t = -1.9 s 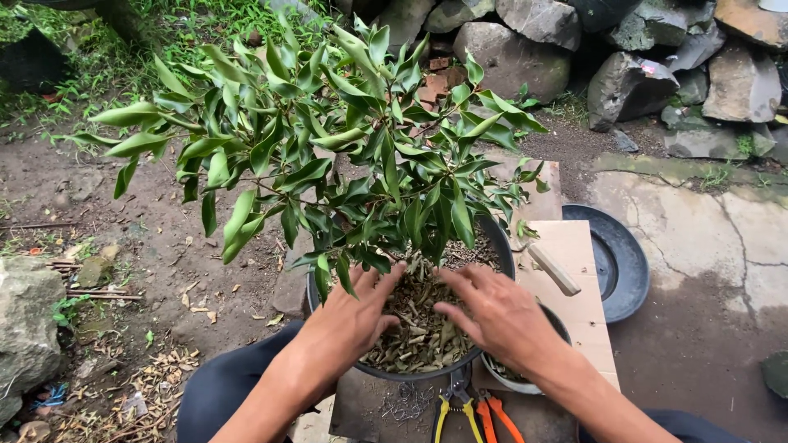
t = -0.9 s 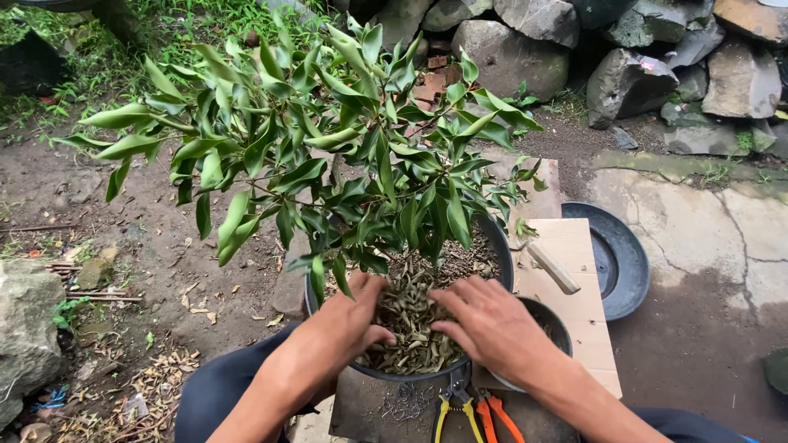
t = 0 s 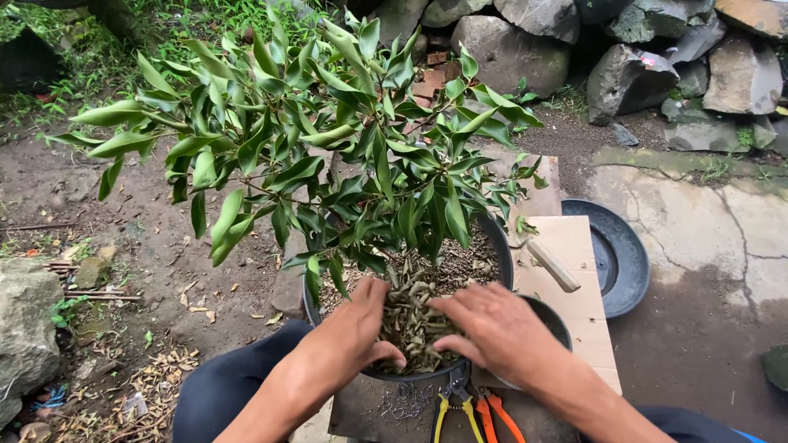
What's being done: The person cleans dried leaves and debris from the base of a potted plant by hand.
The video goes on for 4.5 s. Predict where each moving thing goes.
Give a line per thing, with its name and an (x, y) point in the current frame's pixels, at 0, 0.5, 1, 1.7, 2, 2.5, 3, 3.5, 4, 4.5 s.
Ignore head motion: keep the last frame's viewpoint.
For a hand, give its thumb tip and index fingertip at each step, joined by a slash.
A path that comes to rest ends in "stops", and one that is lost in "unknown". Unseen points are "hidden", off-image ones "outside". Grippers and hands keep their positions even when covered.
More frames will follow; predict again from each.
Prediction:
pile of dried leaves: (411, 325) (415, 327) (427, 330) (429, 330) (431, 331) (438, 328) (438, 328) (421, 328) (431, 325) (436, 327)
left hand: (405, 362)/(389, 299) (404, 314)/(412, 285) (408, 339)/(419, 304) (405, 321)/(401, 305) (403, 319)/(401, 303) (401, 317)/(401, 307) (428, 366)/(425, 287) (394, 312)/(400, 298) (418, 368)/(413, 295) (428, 350)/(433, 299)
right hand: (435, 346)/(433, 301) (454, 314)/(436, 288) (453, 314)/(450, 298) (457, 311)/(461, 302) (474, 309)/(470, 296) (535, 317)/(530, 322) (480, 311)/(477, 285) (445, 312)/(442, 294) (462, 312)/(442, 287) (440, 342)/(443, 298)

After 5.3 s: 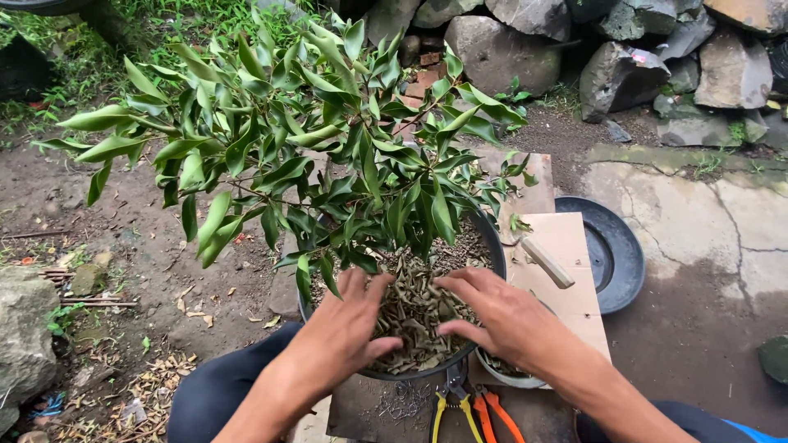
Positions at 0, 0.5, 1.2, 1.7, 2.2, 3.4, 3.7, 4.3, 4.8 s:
pile of dried leaves: (415, 320) (408, 322) (408, 319) (413, 324) (430, 325) (407, 318) (411, 319) (403, 308) (402, 313)
left hand: (401, 344)/(390, 280) (382, 342)/(403, 290) (387, 312)/(395, 290) (398, 314)/(395, 284) (413, 318)/(416, 280) (388, 326)/(402, 296) (395, 355)/(384, 278) (382, 307)/(388, 270) (373, 317)/(384, 291)
right hand: (439, 331)/(438, 280) (432, 335)/(412, 295) (436, 314)/(424, 293) (452, 312)/(428, 285) (515, 308)/(508, 308) (429, 330)/(410, 292) (440, 350)/(432, 289) (428, 319)/(417, 282) (432, 333)/(414, 284)

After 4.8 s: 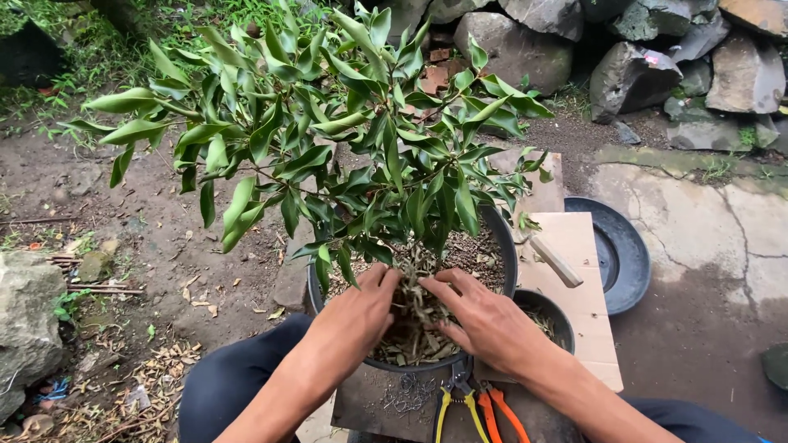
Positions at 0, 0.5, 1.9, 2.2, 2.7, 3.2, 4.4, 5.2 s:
pile of dried leaves: (412, 308) (426, 315) (409, 315) (416, 316) (418, 317) (427, 320) (436, 320) (422, 318)
left hand: (383, 311)/(395, 285) (407, 309)/(421, 274) (377, 336)/(360, 264) (406, 324)/(412, 290) (416, 321)/(411, 282) (424, 312)/(421, 270) (417, 315)/(411, 291) (343, 279)/(406, 294)
right hand: (441, 328)/(425, 279) (441, 304)/(436, 261) (445, 306)/(444, 272) (436, 314)/(429, 288) (425, 329)/(430, 289) (452, 312)/(441, 291) (458, 306)/(457, 295) (499, 285)/(480, 269)

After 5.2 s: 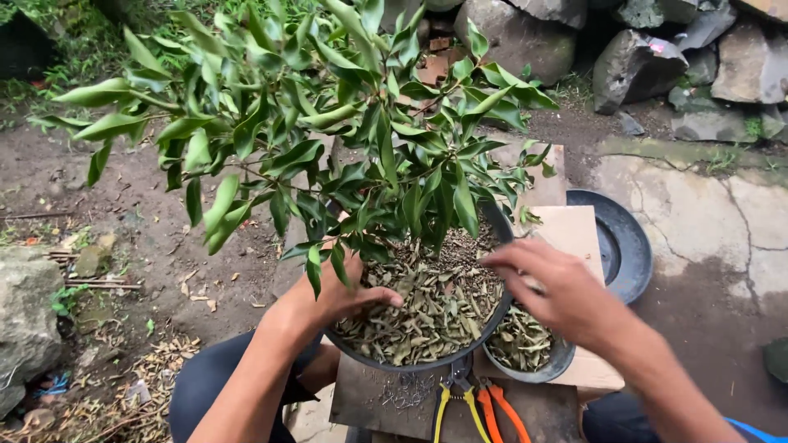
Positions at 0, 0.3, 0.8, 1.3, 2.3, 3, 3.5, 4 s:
pile of dried leaves: (421, 315) (413, 310) (415, 313) (413, 318) (404, 312) (413, 319) (411, 303) (415, 306)
left hand: (340, 276)/(405, 291) (408, 290)/(399, 223) (398, 328)/(388, 265) (408, 323)/(404, 273) (364, 297)/(409, 311) (399, 366)/(397, 282) (388, 300)/(402, 266) (381, 304)/(387, 271)
right hand: (500, 283)/(480, 267) (476, 265)/(444, 254) (477, 316)/(418, 277) (430, 332)/(426, 283) (414, 325)/(402, 268) (437, 350)/(427, 283) (439, 307)/(418, 264) (448, 317)/(445, 252)

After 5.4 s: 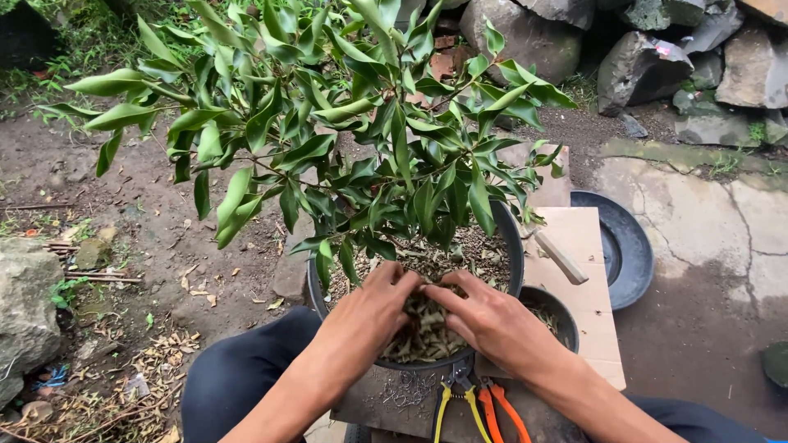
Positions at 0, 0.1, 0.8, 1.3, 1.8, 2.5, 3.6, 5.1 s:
pile of dried leaves: (425, 313) (419, 306) (418, 309) (423, 310) (433, 309) (419, 318) (421, 324) (409, 323)
left hand: (402, 319)/(413, 289) (400, 303)/(407, 278) (396, 332)/(382, 284) (402, 314)/(415, 288) (442, 329)/(416, 246) (435, 327)/(412, 262) (414, 323)/(417, 270) (398, 336)/(401, 272)
right hand: (447, 322)/(430, 285) (447, 311)/(431, 282) (451, 322)/(445, 272) (438, 328)/(431, 283) (476, 289)/(445, 251) (432, 325)/(421, 290) (442, 318)/(435, 294) (433, 332)/(416, 306)

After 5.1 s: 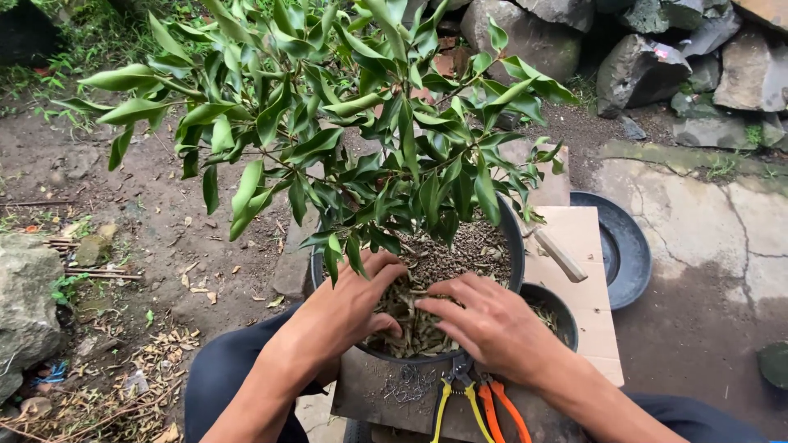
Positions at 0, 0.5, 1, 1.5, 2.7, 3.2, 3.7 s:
pile of dried leaves: (411, 317) (412, 317) (415, 315) (416, 317) (415, 315) (423, 319) (433, 318)
left hand: (400, 331)/(404, 268) (392, 326)/(396, 295) (418, 348)/(404, 278) (406, 312)/(395, 286) (405, 308)/(417, 278) (409, 307)/(411, 286) (407, 303)/(408, 287)
right hand: (435, 326)/(419, 300) (437, 327)/(426, 294) (430, 329)/(429, 291) (432, 315)/(435, 284) (432, 316)/(428, 290) (449, 305)/(447, 293) (479, 309)/(477, 296)

